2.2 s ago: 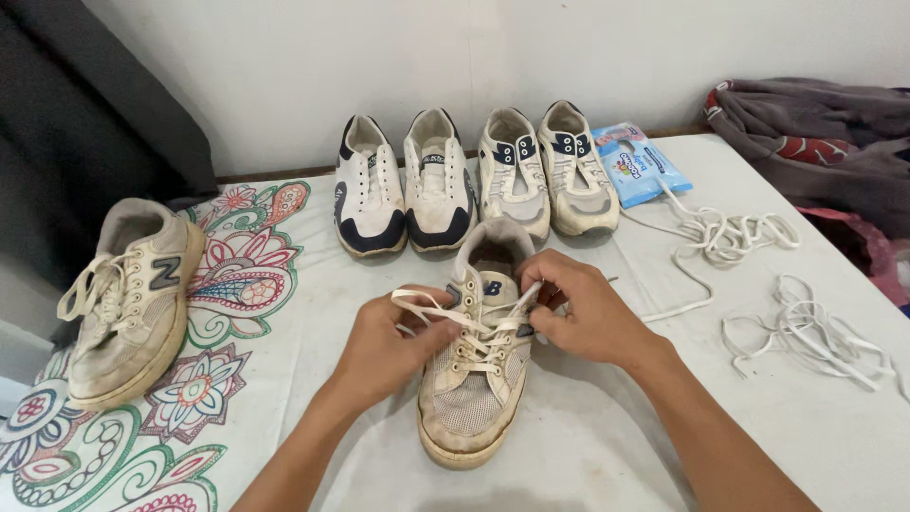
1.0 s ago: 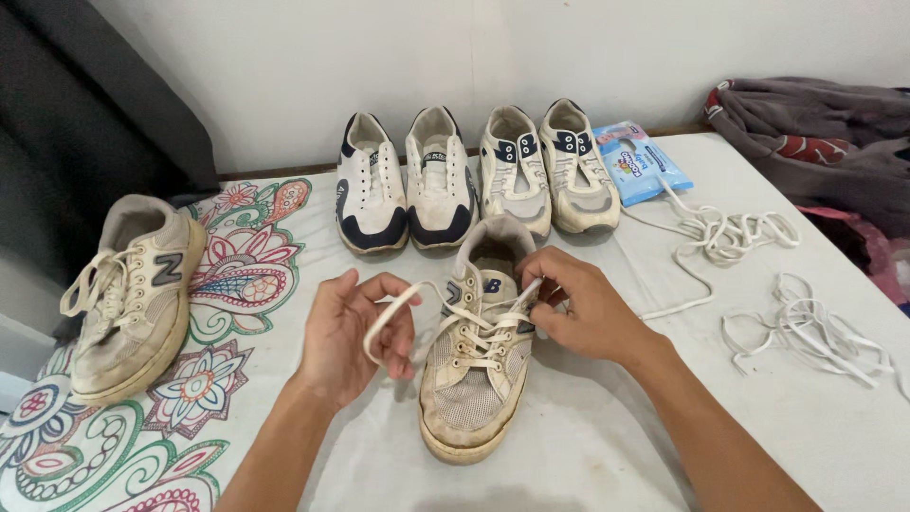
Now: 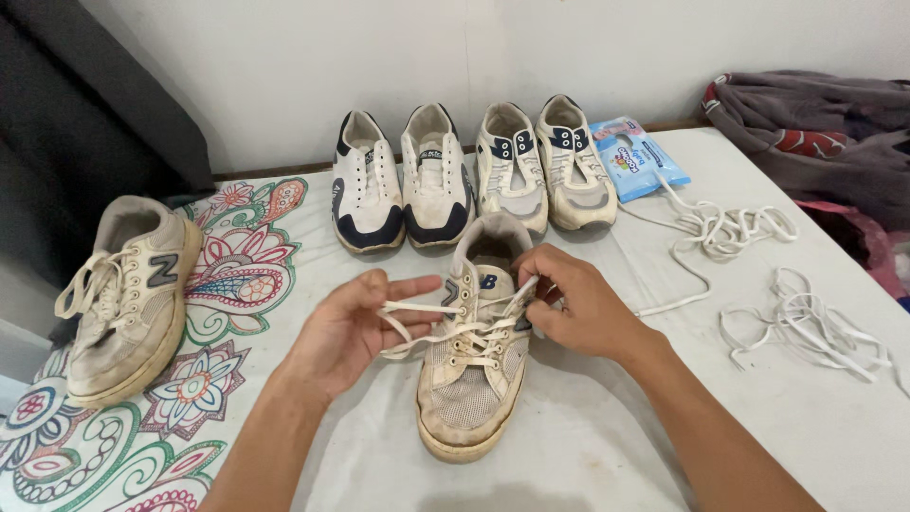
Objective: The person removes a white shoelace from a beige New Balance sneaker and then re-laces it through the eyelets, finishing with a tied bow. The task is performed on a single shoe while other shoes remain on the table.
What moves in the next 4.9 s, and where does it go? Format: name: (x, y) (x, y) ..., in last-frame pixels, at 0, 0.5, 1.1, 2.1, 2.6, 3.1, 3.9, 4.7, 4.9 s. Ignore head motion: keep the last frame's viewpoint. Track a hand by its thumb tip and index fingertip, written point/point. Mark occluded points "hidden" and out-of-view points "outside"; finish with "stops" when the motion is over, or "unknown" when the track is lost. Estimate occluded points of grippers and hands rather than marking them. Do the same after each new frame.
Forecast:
beige New Balance sneaker: (476, 343) (473, 344) (426, 318) (452, 318) (415, 310) (409, 313) (416, 321) (396, 322) (403, 326)
white shoelace of the beige sneaker: (462, 327) (455, 338) (484, 229) (479, 225) (486, 235) (487, 239) (502, 236) (492, 241) (498, 243)
left hand: (383, 288)/(380, 302) (413, 281)/(394, 273) (427, 300)/(447, 284) (429, 291)/(453, 286) (418, 279)/(444, 273) (421, 277)/(447, 272) (428, 285)/(453, 278) (404, 297)/(433, 288) (395, 305)/(425, 295)
right hand: (535, 309)/(526, 287) (524, 302)/(530, 245) (541, 264)/(526, 245) (533, 270)/(521, 262) (527, 271)/(515, 261) (531, 270)/(518, 266) (490, 312)/(510, 279) (528, 267)/(530, 237) (531, 267)/(531, 242)

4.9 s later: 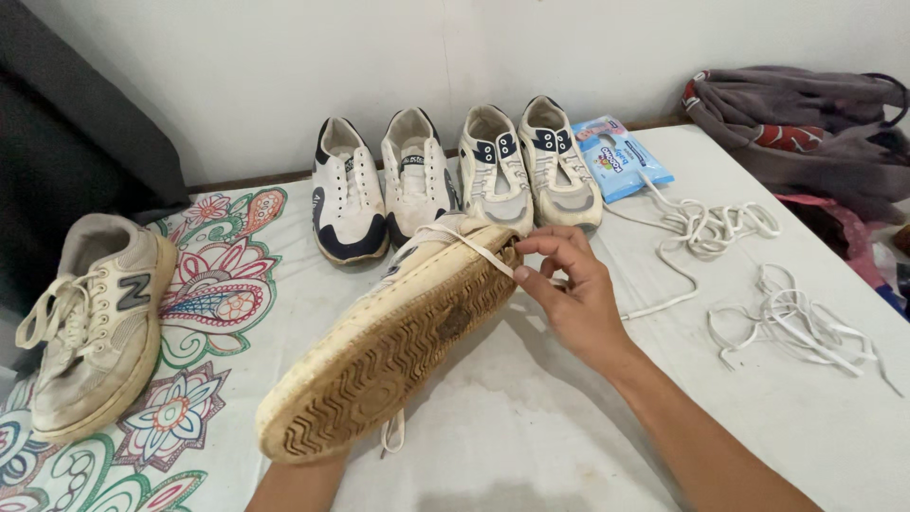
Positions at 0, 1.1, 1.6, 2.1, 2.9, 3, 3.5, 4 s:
beige New Balance sneaker: (387, 341) (495, 355) (491, 360) stops
white shoelace of the beige sneaker: (481, 252) (498, 339) (498, 351) (494, 351) (488, 360) (485, 357) (495, 339) (551, 303)
left hand: (378, 319)/(409, 307) (480, 335)/(420, 273) (478, 341)/(423, 270) (474, 334)/(423, 267) (453, 345)/(449, 300) (460, 366)/(463, 326) (475, 377)/(478, 339) (477, 379)/(481, 339)
right hand: (515, 274)/(514, 249) (510, 287)/(506, 269) (512, 285)/(508, 274) (502, 284)/(502, 274) (514, 350)/(493, 331) (515, 355)/(498, 337) (505, 304)/(506, 302) (662, 192)/(597, 209)

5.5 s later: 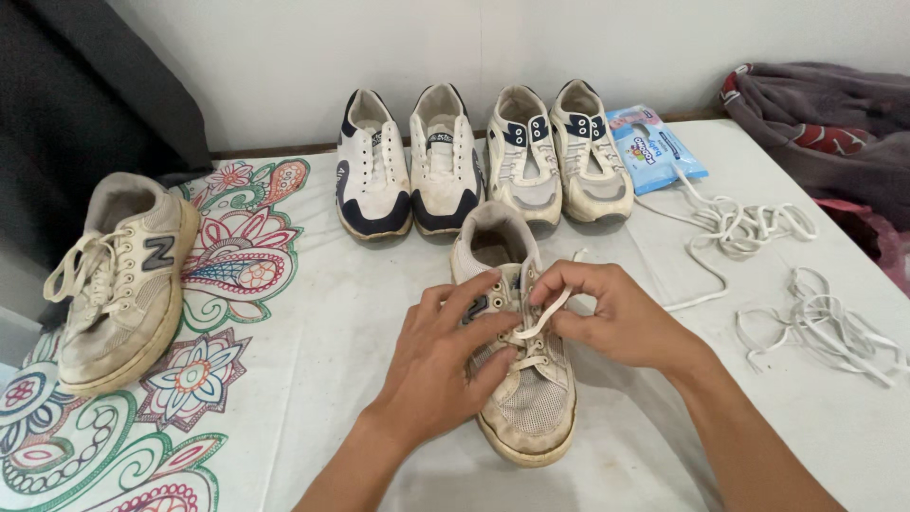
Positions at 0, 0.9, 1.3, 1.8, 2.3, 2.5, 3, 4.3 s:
white shoelace of the beige sneaker: (537, 327) (524, 351) (522, 353) (525, 344) (525, 340) (522, 340) (532, 328) (535, 328)
left hand: (510, 360)/(519, 321) (500, 350)/(505, 332) (504, 352)/(507, 343) (502, 349)/(495, 339) (498, 364)/(506, 335) (513, 381)/(509, 332) (534, 379)/(517, 323) (524, 368)/(515, 318)
right hand: (556, 323)/(540, 310) (531, 348)/(527, 334) (545, 355)/(553, 351) (546, 334)/(547, 329) (547, 345)/(537, 330) (543, 347)/(534, 341) (549, 331)/(540, 311) (549, 344)/(552, 312)

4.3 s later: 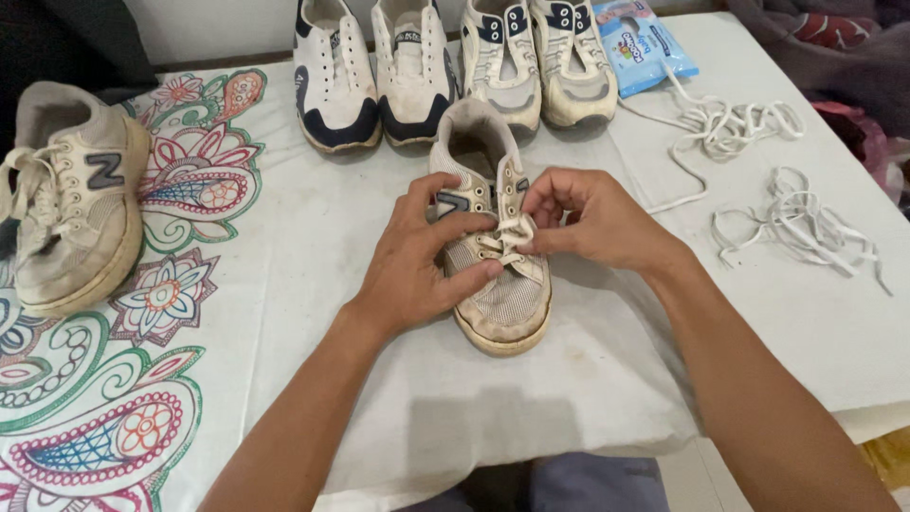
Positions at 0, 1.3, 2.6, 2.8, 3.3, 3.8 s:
beige New Balance sneaker: (492, 232) (494, 232) (453, 108) (451, 119) (450, 120) (436, 93)
white shoelace of the beige sneaker: (509, 236) (510, 233) (470, 111) (469, 116) (516, 107) (460, 117)
left hand: (496, 275)/(487, 225) (497, 272)/(484, 210) (462, 146)/(411, 79) (455, 152)/(419, 96) (442, 148)/(417, 103) (416, 122)/(401, 83)
right hand: (523, 252)/(527, 219) (523, 246)/(528, 236) (477, 118)/(488, 118) (478, 125)/(485, 125) (641, 24)/(642, 35) (489, 121)/(492, 111)

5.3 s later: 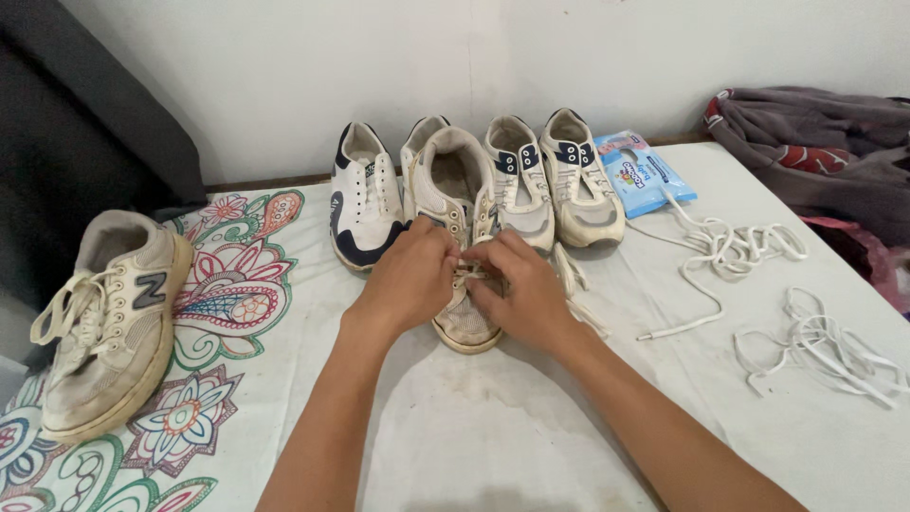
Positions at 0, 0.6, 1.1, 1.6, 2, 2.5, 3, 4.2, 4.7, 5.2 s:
white shoelace of the beige sneaker: (466, 273) (470, 266) (472, 266) (470, 257) (468, 262) (471, 247) (481, 260) (491, 280) (485, 263) (467, 247)
left hand: (449, 257)/(450, 259) (459, 264)/(462, 251) (463, 271)/(456, 268) (460, 253)/(461, 246) (461, 263)/(450, 256) (467, 252)/(471, 226) (463, 265)/(466, 248) (462, 259)/(467, 246) (461, 249)/(460, 242) (464, 247)/(463, 245)
right hand: (471, 288)/(469, 258) (476, 269)/(476, 268) (475, 274)/(476, 266) (478, 276)/(479, 267) (476, 286)/(485, 253) (472, 269)/(470, 254) (465, 269)/(474, 251) (468, 256)/(478, 270) (498, 207)/(504, 179) (465, 243)/(466, 229)

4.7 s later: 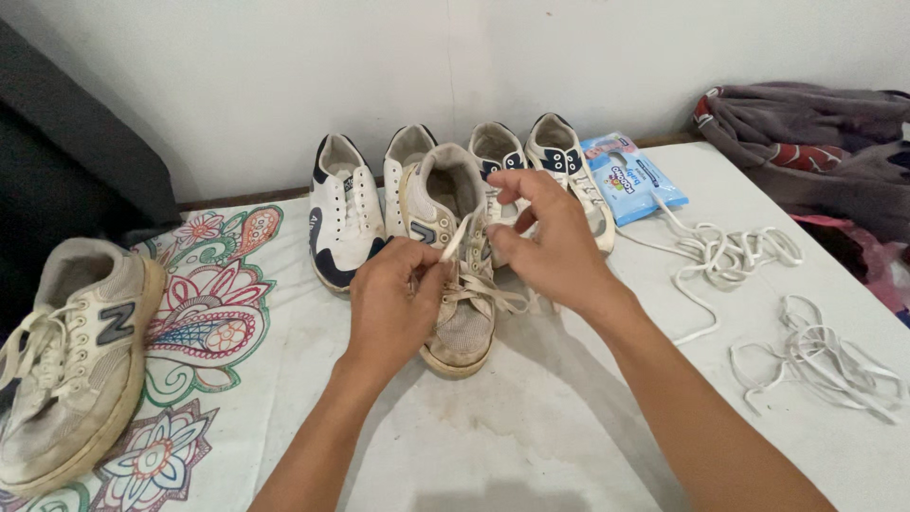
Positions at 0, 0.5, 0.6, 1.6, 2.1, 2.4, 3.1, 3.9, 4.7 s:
white shoelace of the beige sneaker: (469, 282) (449, 266) (451, 270) (502, 283) (457, 292) (449, 287) (455, 289) (458, 273) (463, 285)
left hand: (443, 268)/(442, 261) (445, 267)/(445, 264) (445, 270)/(444, 265) (451, 287)/(455, 269) (446, 285)/(446, 279) (437, 298)/(446, 267) (446, 292)/(445, 282) (465, 313)/(449, 250) (467, 308)/(453, 279)
right hand: (479, 224)/(484, 193) (446, 263)/(447, 247) (447, 259)/(451, 256) (537, 189)/(550, 171) (463, 298)/(465, 286) (458, 297)/(465, 289) (465, 300)/(467, 296) (463, 272)/(468, 271) (471, 284)/(482, 290)

